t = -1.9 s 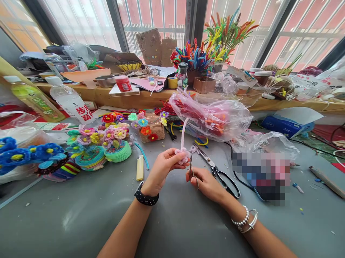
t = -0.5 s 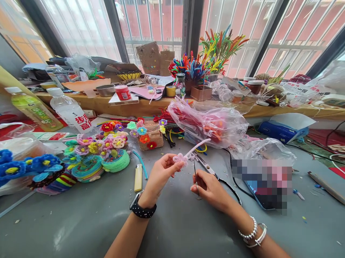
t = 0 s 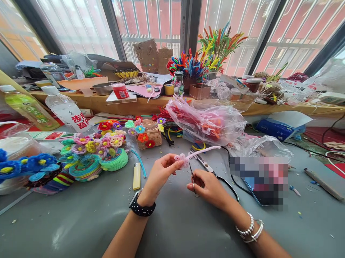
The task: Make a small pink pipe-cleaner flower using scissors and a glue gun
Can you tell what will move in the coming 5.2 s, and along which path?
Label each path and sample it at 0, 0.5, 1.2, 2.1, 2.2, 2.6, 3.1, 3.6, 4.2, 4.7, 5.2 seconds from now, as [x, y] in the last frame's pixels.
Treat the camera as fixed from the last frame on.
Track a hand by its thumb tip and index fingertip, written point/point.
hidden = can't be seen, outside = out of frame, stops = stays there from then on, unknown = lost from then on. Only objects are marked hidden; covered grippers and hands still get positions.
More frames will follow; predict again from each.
pink pipe-cleaner flower with stem: [184, 159] [184, 159] [184, 160] [181, 158] [182, 158] [182, 159] [182, 160] [182, 160] [171, 154] [181, 162] [182, 163]
small metal scissors: [192, 174] [192, 176] [192, 175] [191, 173] [191, 173] [193, 174] [192, 175] [193, 174] [210, 165] [188, 176] [187, 178]
left hand: [172, 163]/[172, 164] [172, 163]/[173, 163] [172, 163]/[172, 164] [171, 161]/[171, 161] [171, 162]/[171, 160] [171, 162]/[172, 161] [172, 163]/[173, 162] [170, 162]/[173, 161] [164, 157]/[163, 156] [171, 163]/[169, 161] [173, 163]/[169, 162]
right hand: [174, 188]/[183, 189] [174, 188]/[184, 190] [175, 187]/[184, 192] [176, 183]/[186, 191] [175, 184]/[185, 192] [176, 188]/[187, 193] [176, 188]/[186, 193] [178, 182]/[190, 191] [194, 174]/[194, 183] [178, 188]/[172, 196] [177, 187]/[171, 197]

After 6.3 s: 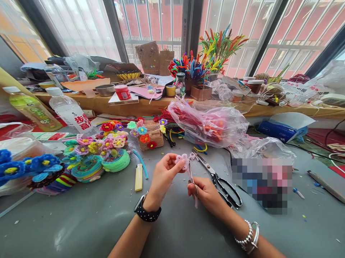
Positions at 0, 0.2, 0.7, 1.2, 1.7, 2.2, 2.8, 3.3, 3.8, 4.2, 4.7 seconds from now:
right hand: [178, 186]/[179, 199] [176, 185]/[182, 198] [183, 189]/[184, 198] [180, 189]/[185, 201] [183, 185]/[180, 194] [178, 186]/[186, 196] [178, 188]/[189, 195] [178, 189]/[190, 197] [181, 189]/[184, 202] [180, 183]/[189, 196] [181, 187]/[188, 197]

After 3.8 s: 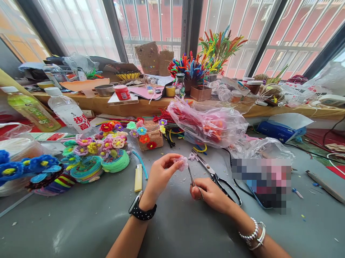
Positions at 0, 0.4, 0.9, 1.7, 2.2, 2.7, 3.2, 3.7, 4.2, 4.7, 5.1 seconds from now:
pink pipe-cleaner flower with stem: [182, 163] [182, 162] [185, 167] [185, 168] [184, 169] [184, 169] [183, 166] [186, 161] [175, 164] [177, 158] [188, 175]
small metal scissors: [192, 178] [194, 174] [194, 179] [196, 179] [197, 179] [196, 179] [196, 178] [199, 174] [199, 173] [199, 182] [199, 172]
left hand: [172, 164]/[172, 161] [171, 163]/[170, 161] [175, 167]/[173, 161] [174, 167]/[172, 167] [174, 166]/[172, 166] [174, 166]/[172, 165] [173, 165]/[172, 163] [172, 160]/[180, 170] [163, 160]/[166, 156] [162, 158]/[164, 154] [178, 170]/[177, 168]
right hand: [181, 189]/[184, 202] [180, 183]/[189, 197] [180, 187]/[188, 198] [183, 189]/[192, 197] [182, 193]/[196, 197] [181, 194]/[197, 197] [181, 191]/[198, 196] [182, 185]/[196, 193] [182, 180]/[194, 191] [181, 184]/[191, 197] [180, 179]/[182, 188]

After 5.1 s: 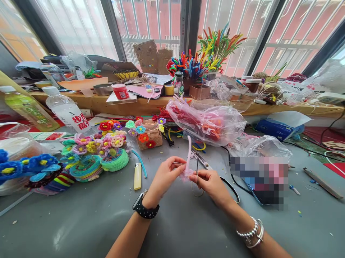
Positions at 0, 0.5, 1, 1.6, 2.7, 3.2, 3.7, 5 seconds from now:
pink pipe-cleaner flower with stem: [187, 173] [187, 168] [189, 167] [183, 164] [179, 159] [183, 166] [183, 165] [181, 159]
small metal scissors: [197, 170] [196, 172] [208, 163] [203, 166] [193, 174] [193, 177] [194, 177] [195, 174]
left hand: [176, 168]/[175, 166] [181, 169]/[177, 169] [175, 165]/[174, 166] [176, 165]/[174, 164] [173, 162]/[172, 160] [177, 166]/[173, 166] [176, 165]/[173, 166] [173, 161]/[167, 157]
right hand: [178, 177]/[181, 186] [179, 177]/[179, 179] [186, 169]/[182, 168] [185, 172]/[180, 180] [177, 186]/[188, 197] [178, 192]/[184, 196] [179, 183]/[187, 198] [179, 187]/[185, 196]

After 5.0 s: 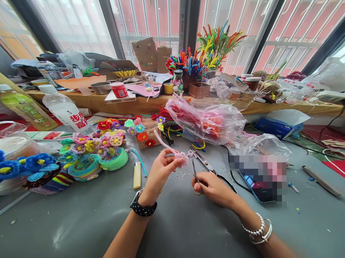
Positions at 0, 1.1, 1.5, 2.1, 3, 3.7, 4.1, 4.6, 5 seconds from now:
pink pipe-cleaner flower with stem: [181, 158] [180, 158] [180, 159] [183, 161] [181, 159] [184, 164] [184, 163] [169, 150] [166, 153]
small metal scissors: [195, 173] [196, 175] [198, 172] [195, 175] [194, 175] [211, 163] [209, 164] [207, 162] [210, 161]
left hand: [173, 160]/[167, 156] [173, 162]/[170, 157] [172, 161]/[169, 161] [175, 165]/[170, 163] [173, 164]/[168, 162] [179, 170]/[176, 166] [177, 165]/[177, 166] [161, 154]/[162, 153] [158, 156]/[158, 157]
right hand: [179, 186]/[185, 194] [181, 188]/[195, 199] [185, 184]/[187, 193] [180, 189]/[185, 197] [178, 189]/[189, 199] [184, 170]/[183, 173] [183, 172]/[187, 177] [190, 167]/[184, 182] [193, 163]/[183, 177]

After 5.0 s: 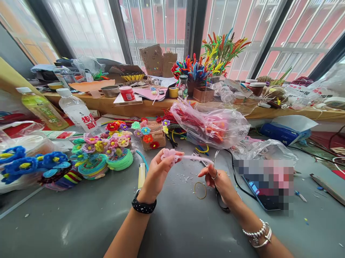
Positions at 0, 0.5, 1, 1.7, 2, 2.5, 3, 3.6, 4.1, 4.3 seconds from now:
pink pipe-cleaner flower with stem: [170, 156] [187, 162] [191, 165] [188, 165] [191, 168] [190, 168] [190, 167] [193, 167] stops
small metal scissors: [213, 165] [196, 176] [197, 181] [202, 176] [199, 179] [198, 179] [199, 178] [199, 181] stops
left hand: [163, 158]/[163, 159] [179, 164]/[174, 169] [181, 168]/[174, 174] [179, 167]/[173, 171] [182, 171]/[174, 175] [181, 170]/[174, 174] [182, 169]/[176, 174] [184, 170]/[178, 176] [185, 171]/[180, 175] [185, 171]/[182, 175]
right hand: [197, 166]/[186, 180] [187, 191]/[174, 201] [185, 190]/[173, 206] [190, 190]/[179, 196] [186, 197]/[179, 200] [185, 197]/[185, 206] [182, 192]/[185, 206] [184, 191]/[180, 200] [192, 192]/[181, 200] [187, 193]/[180, 199]

